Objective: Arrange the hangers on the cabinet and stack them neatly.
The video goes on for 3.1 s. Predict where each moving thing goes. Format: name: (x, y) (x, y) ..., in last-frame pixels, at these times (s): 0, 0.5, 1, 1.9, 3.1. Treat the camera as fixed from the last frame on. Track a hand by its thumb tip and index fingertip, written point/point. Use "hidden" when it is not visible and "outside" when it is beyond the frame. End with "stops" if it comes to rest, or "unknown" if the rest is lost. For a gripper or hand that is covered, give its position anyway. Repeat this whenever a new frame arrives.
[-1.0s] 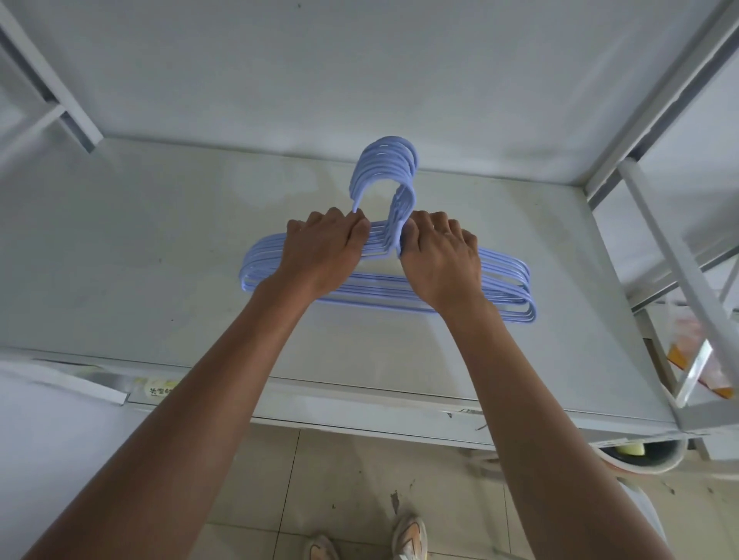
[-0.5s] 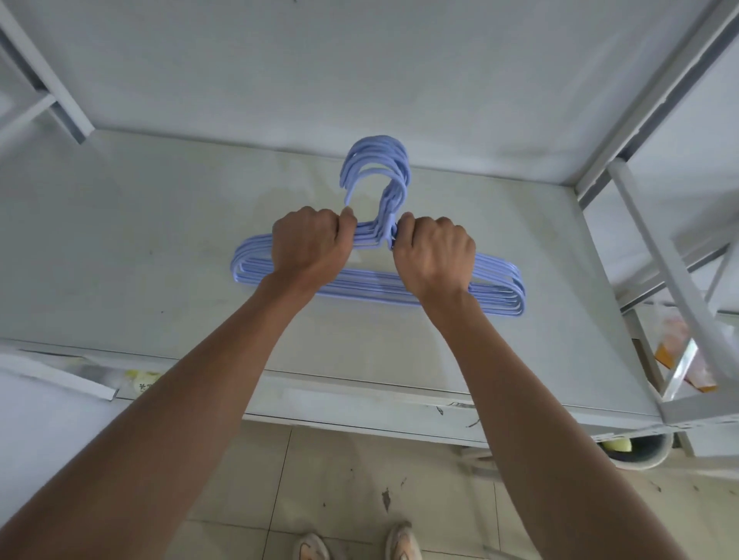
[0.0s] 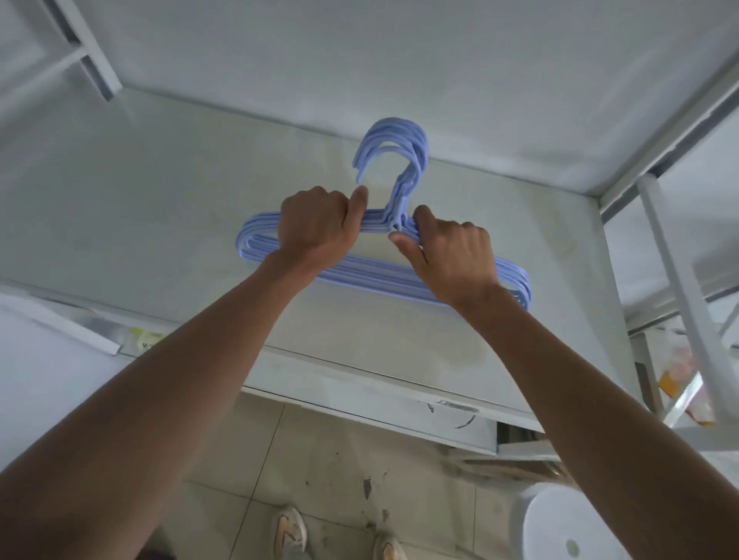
bunch of light blue plastic hangers: (386, 231) (281, 305) outside (1, 219) (84, 149)
left hand: (356, 200)/(336, 221) (274, 306)/(220, 341) outside outside (60, 153)/(43, 165)
right hand: (393, 234)/(427, 231) (290, 291)/(326, 297) outside/(21, 332) outside/(81, 226) (84, 128)/(117, 145)

